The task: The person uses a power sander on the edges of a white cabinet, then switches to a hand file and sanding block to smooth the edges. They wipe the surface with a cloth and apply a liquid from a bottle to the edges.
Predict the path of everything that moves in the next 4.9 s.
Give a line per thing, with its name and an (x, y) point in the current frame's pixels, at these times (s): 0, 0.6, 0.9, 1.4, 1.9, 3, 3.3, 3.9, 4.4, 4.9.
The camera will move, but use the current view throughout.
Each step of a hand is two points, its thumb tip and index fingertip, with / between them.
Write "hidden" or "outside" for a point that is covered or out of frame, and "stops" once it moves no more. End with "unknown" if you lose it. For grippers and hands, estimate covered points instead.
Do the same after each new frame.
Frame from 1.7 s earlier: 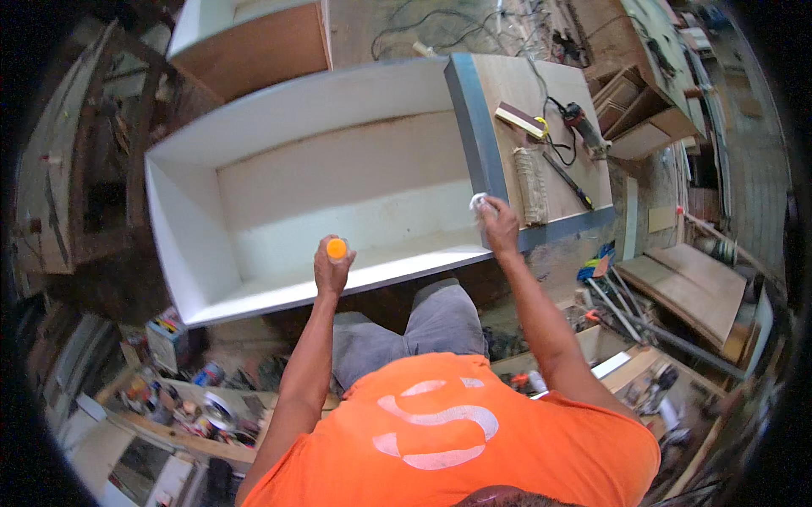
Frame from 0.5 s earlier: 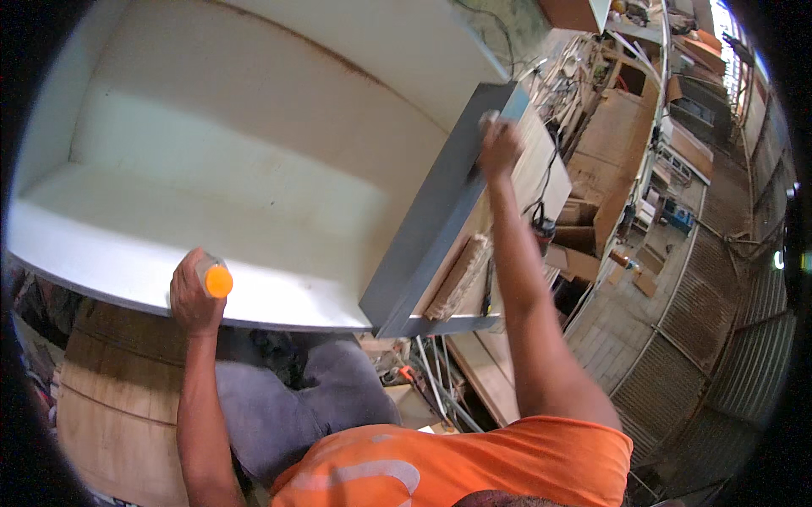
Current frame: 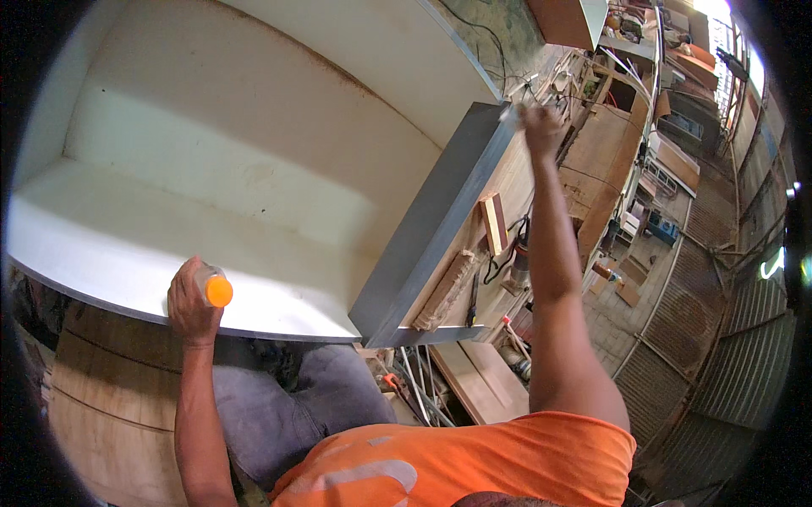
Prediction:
clear plastic bottle with orange cap: (212, 286) (200, 285) (198, 283) (201, 283) (210, 279) (186, 358) (183, 361) (189, 296) stops
small white cloth: (513, 114) (490, 142) (489, 127) (483, 119) (442, 187) (252, 324) (248, 324) (415, 257) (482, 124) (506, 103)
left hand: (214, 282)/(193, 259) (209, 279)/(189, 258) (206, 280)/(188, 260) (208, 278)/(189, 259) (217, 275)/(199, 255) (178, 379)/(170, 352) (175, 380)/(169, 353) (204, 307)/(190, 280) (199, 284)/(184, 269) (200, 287)/(187, 275)
right hand: (517, 105)/(529, 112) (494, 141)/(496, 152) (494, 121)/(497, 126) (488, 125)/(493, 124) (449, 190)/(451, 188) (254, 324)/(235, 312) (255, 322)/(233, 311) (405, 266)/(406, 259) (480, 138)/(491, 135) (505, 111)/(509, 114)

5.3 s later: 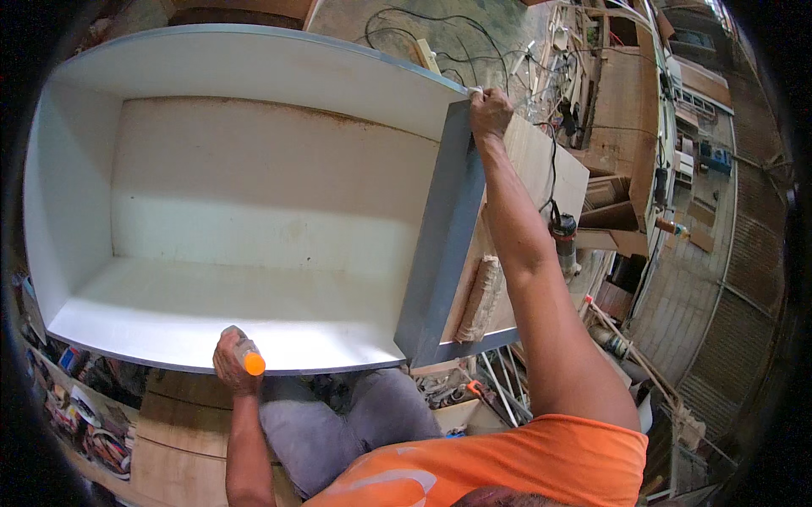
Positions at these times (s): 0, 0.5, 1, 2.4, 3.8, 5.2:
small white cloth: (476, 93) (468, 120) (478, 92) (469, 117) (484, 91) (468, 113)

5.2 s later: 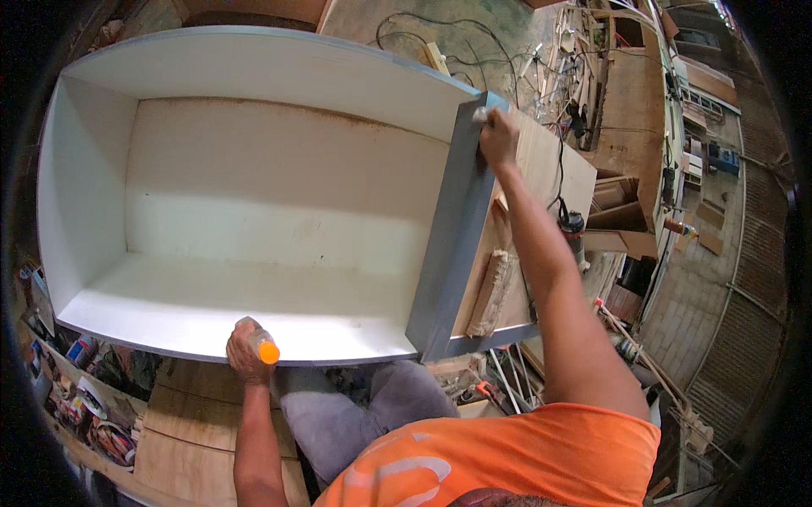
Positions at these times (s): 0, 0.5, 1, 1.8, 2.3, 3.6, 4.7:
clear plastic bottle with orange cap: (260, 342) (260, 337) (268, 335) (263, 328) (257, 327) (257, 335) (283, 404)
small white cloth: (482, 115) (492, 105) (460, 226) (443, 341) (433, 312) (489, 84) (436, 326)
left hand: (263, 336)/(248, 325) (265, 329)/(248, 317) (271, 327)/(253, 315) (268, 322)/(250, 314) (267, 320)/(246, 313) (261, 326)/(249, 318) (295, 406)/(281, 397)
right hand: (488, 112)/(490, 112) (490, 114)/(494, 113) (458, 250)/(462, 248) (451, 346)/(448, 343) (434, 327)/(431, 322) (488, 89)/(488, 86) (437, 333)/(440, 328)

